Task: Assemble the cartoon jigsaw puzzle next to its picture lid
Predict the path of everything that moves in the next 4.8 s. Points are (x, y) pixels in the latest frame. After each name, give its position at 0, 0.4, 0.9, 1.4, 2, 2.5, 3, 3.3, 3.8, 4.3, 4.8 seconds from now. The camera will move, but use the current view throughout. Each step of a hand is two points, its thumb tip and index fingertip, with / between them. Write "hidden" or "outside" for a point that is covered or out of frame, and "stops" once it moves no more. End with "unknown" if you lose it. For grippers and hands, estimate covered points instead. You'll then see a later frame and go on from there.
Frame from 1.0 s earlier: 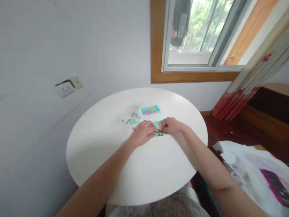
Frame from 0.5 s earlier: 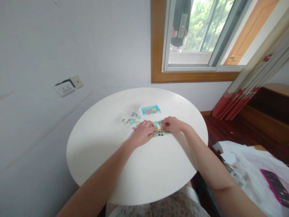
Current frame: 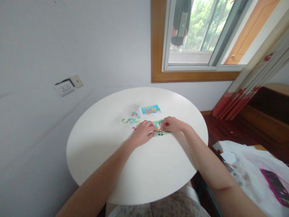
yellow and black jigsaw piece: (160, 130) (160, 130) (160, 130) (160, 130) (160, 130) (160, 130) (160, 125) (159, 126) (154, 125) (139, 117) (130, 124)
left hand: (154, 133)/(158, 132) (155, 133)/(159, 130) (155, 132)/(157, 129) (156, 134)/(158, 130) (157, 135)/(158, 131) (157, 135)/(159, 130) (155, 131)/(156, 127) (153, 129)/(153, 126) (154, 127)/(154, 128) (137, 118)/(138, 118) (129, 125)/(128, 126)
right hand: (164, 129)/(163, 129) (164, 130)/(163, 129) (166, 127)/(164, 129) (164, 132)/(161, 129) (164, 131)/(161, 130) (162, 131)/(162, 131) (161, 125)/(162, 126) (159, 125)/(161, 126) (155, 122)/(156, 125) (161, 114)/(160, 117) (162, 113)/(160, 117)

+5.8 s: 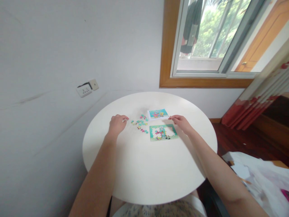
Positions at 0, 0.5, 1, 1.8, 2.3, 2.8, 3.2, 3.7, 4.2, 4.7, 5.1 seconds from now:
multicolored jigsaw piece: (137, 124) (137, 124) (137, 124) (136, 123) (136, 121) (157, 122) (168, 126) (168, 130) (166, 131) stops
left hand: (126, 120)/(128, 120) (133, 125)/(134, 123) (133, 125)/(134, 123) (133, 125)/(134, 123) (135, 122)/(135, 123) (156, 125)/(156, 123) (162, 128)/(164, 126) (162, 133)/(166, 132) stops
right hand: (170, 117)/(169, 120) (171, 117)/(169, 121) (147, 123)/(144, 122) (138, 124)/(137, 123) (138, 122)/(138, 120) (159, 122)/(160, 127) (169, 123)/(170, 130) (169, 127)/(171, 132) (168, 127)/(169, 131) (168, 128)/(169, 132) (168, 132)/(166, 130)

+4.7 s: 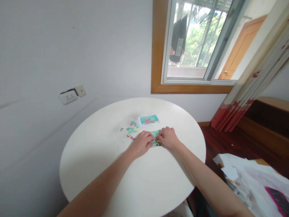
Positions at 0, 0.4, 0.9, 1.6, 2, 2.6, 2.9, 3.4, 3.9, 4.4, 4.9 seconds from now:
left hand: (152, 142)/(156, 141) (152, 142)/(156, 141) (152, 142)/(156, 141) (152, 142)/(156, 141) (152, 142)/(156, 141) (152, 142)/(156, 141) (152, 142)/(156, 141) (146, 134)/(150, 131) (122, 130)/(119, 129) (119, 131)/(121, 130) (122, 132)/(124, 131)
right hand: (159, 135)/(160, 139) (159, 139)/(158, 136) (159, 139)/(156, 137) (160, 138)/(157, 137) (161, 137)/(158, 137) (164, 135)/(159, 134) (162, 137)/(158, 138) (163, 132)/(160, 132) stops

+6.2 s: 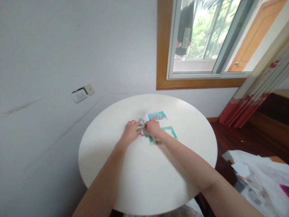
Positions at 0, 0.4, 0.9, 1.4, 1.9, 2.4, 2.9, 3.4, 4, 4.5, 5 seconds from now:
green and yellow jigsaw piece: (144, 127) (145, 127) (145, 128) (145, 123) (157, 123) (166, 132) stops
left hand: (141, 128)/(142, 125) (141, 128)/(143, 126) (143, 129)/(144, 127) (142, 121)/(141, 122) (156, 124)/(156, 125) (162, 137)/(165, 134) (163, 138)/(166, 136) (163, 138)/(166, 136) (163, 138)/(166, 136) (162, 138)/(167, 134) (161, 139)/(169, 135)
right hand: (146, 128)/(146, 127) (146, 127)/(147, 126) (147, 128)/(146, 127) (149, 121)/(148, 123) (158, 121)/(161, 127) (167, 129)/(171, 132) (168, 131)/(171, 133) (168, 131)/(171, 132) (167, 131)/(171, 132) (171, 127)/(169, 129) (170, 129)/(169, 130)

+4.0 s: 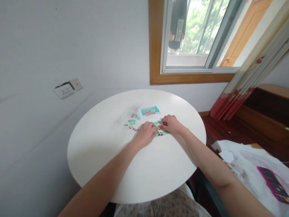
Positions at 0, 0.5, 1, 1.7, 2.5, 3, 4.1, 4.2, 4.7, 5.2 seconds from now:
turquoise jigsaw piece: hidden hidden hidden hidden (128, 122) (128, 122) (156, 124) (157, 125) (159, 126) (161, 127)
left hand: (156, 132)/(159, 130) (155, 132)/(160, 129) (154, 133)/(161, 130) (129, 118)/(131, 116) (125, 120)/(126, 119) (131, 121)/(129, 121) (157, 126)/(153, 123) (158, 126)/(154, 123) (156, 131)/(161, 128) (158, 134)/(163, 130)
right hand: (160, 126)/(164, 126) (164, 122)/(162, 123) (163, 123)/(161, 125) (165, 120)/(164, 124) (164, 121)/(163, 124) (164, 121)/(163, 124) (157, 123)/(159, 127) (157, 123)/(159, 127) (165, 123)/(167, 127) (165, 125)/(167, 127)

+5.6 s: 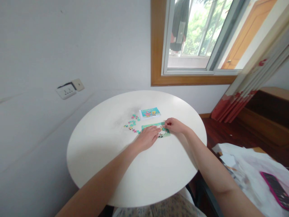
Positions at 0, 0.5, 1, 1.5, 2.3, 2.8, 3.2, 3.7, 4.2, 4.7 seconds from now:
left hand: (158, 135)/(162, 131) (158, 135)/(163, 132) (158, 135)/(163, 131) (160, 131)/(159, 132) (159, 130)/(157, 135) (157, 131)/(159, 130) (158, 135)/(163, 131) stops
right hand: (165, 126)/(168, 129) (164, 128)/(166, 130) (164, 127)/(167, 130) (161, 126)/(163, 129) (160, 126)/(161, 129) (166, 124)/(167, 126) (166, 126)/(167, 128) (166, 126)/(167, 128) (166, 126)/(168, 128) (166, 129)/(166, 131)

